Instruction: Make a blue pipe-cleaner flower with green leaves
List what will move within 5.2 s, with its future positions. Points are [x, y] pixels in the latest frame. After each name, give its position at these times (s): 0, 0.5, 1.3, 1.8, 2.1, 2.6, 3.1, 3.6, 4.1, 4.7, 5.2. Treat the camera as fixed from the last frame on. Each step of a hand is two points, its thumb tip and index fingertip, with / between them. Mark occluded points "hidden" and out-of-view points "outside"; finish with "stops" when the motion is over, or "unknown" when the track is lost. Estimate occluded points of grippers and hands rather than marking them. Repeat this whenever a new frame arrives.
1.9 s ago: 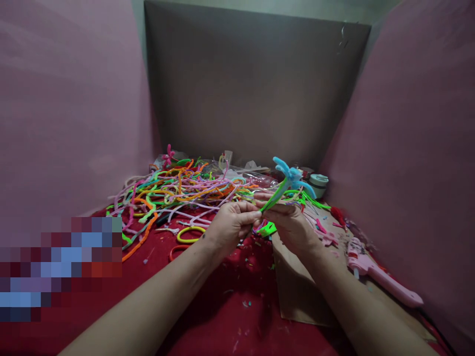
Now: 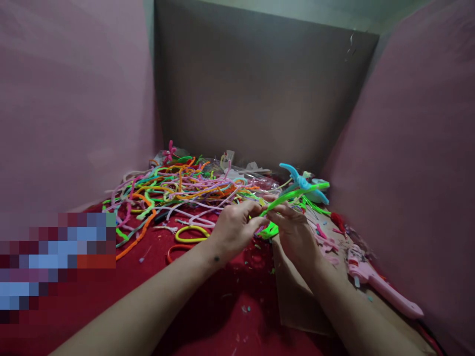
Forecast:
blue pipe-cleaner flower with green leaf: [294, 191] [290, 185] [289, 194] [290, 194] [286, 194] [282, 192] [285, 192] [284, 192] [287, 190] [290, 191] [284, 186]
left hand: [266, 218]/[266, 220] [271, 220]/[261, 228] [260, 227]/[262, 222] [270, 228]/[261, 234] [266, 224]/[262, 232] [261, 219]/[259, 230] [264, 221]/[260, 231] [266, 223]/[261, 233] [267, 221]/[265, 231] [266, 223]/[262, 231] [261, 216]/[259, 226]

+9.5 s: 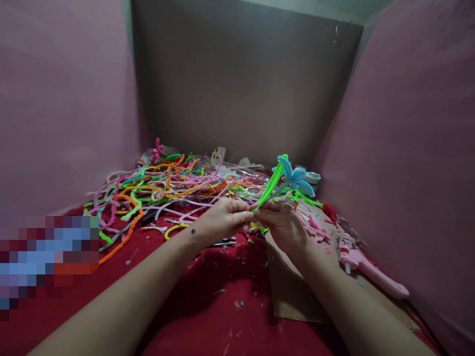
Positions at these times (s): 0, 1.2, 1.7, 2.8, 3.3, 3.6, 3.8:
blue pipe-cleaner flower with green leaf: [281, 182] [284, 187] [285, 187] [280, 180] [271, 174] [270, 177] [275, 180]
left hand: [258, 216]/[251, 227] [251, 215]/[249, 223] [251, 215]/[248, 222] [256, 212]/[247, 221] [252, 206]/[244, 213] [254, 209]/[248, 218] [255, 214]/[252, 222]

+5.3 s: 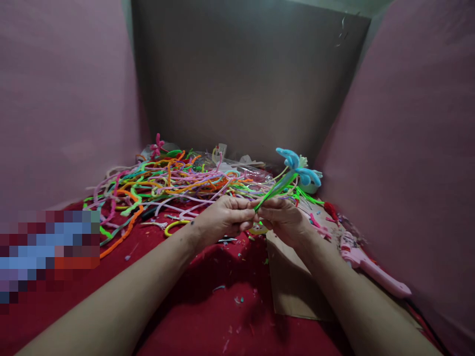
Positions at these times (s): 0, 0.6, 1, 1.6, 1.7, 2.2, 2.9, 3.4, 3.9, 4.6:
blue pipe-cleaner flower with green leaf: [286, 178] [283, 179] [280, 177] [272, 174] [274, 173] [278, 176] [285, 180] [283, 182] [280, 181] [285, 185]
left hand: [258, 212]/[252, 223] [254, 209]/[249, 220] [256, 208]/[249, 218] [256, 209]/[255, 219] [257, 210]/[257, 218] [251, 208]/[249, 218] [251, 211]/[252, 215] [248, 209]/[248, 217] [256, 214]/[248, 221] [245, 212]/[249, 218]

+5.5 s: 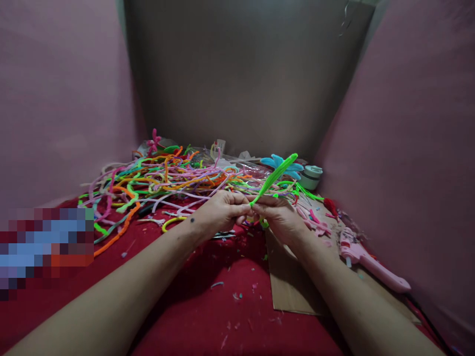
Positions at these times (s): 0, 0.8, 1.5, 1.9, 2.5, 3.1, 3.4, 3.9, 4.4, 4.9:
blue pipe-cleaner flower with green leaf: [276, 175] [284, 179] [282, 176] [278, 176] [284, 176] [281, 176] [284, 176] [286, 176] [287, 176] [285, 171]
left hand: [255, 208]/[249, 218] [245, 205]/[243, 213] [252, 209]/[251, 216] [255, 208]/[250, 221] [251, 203]/[248, 211] [252, 208]/[252, 215] [248, 205]/[245, 212] [253, 209]/[245, 218] [251, 209]/[250, 214] [249, 202]/[245, 212]
right hand: [252, 208]/[247, 202] [255, 204]/[253, 201] [253, 209]/[251, 204] [252, 207]/[254, 208] [254, 203]/[255, 201] [252, 209]/[252, 202] [252, 204]/[255, 201] [249, 209]/[247, 205] [253, 199]/[256, 204] [252, 202]/[246, 202]

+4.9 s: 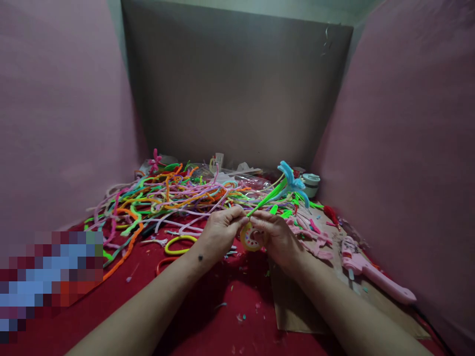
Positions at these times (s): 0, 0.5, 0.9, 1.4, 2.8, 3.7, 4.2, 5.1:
blue pipe-cleaner flower with green leaf: [281, 187] [274, 182] [273, 187] [277, 189] [275, 193] stops
small roll of clear yellowish tape: [252, 236] [255, 236] [261, 241] [264, 238] [260, 241] [260, 242] [258, 240] [256, 240]
left hand: [248, 220]/[245, 230] [252, 216]/[241, 227] [250, 218]/[247, 229] [252, 221]/[250, 226] [252, 228]/[244, 235] [251, 232]/[245, 242] [249, 230]/[246, 237] [251, 227]/[250, 234]
right hand: [251, 220]/[246, 219] [253, 216]/[252, 215] [251, 219]/[249, 212] [254, 217]/[252, 217] [250, 223]/[247, 229] [250, 222]/[249, 226] [250, 221]/[246, 230] [249, 226]/[242, 224]

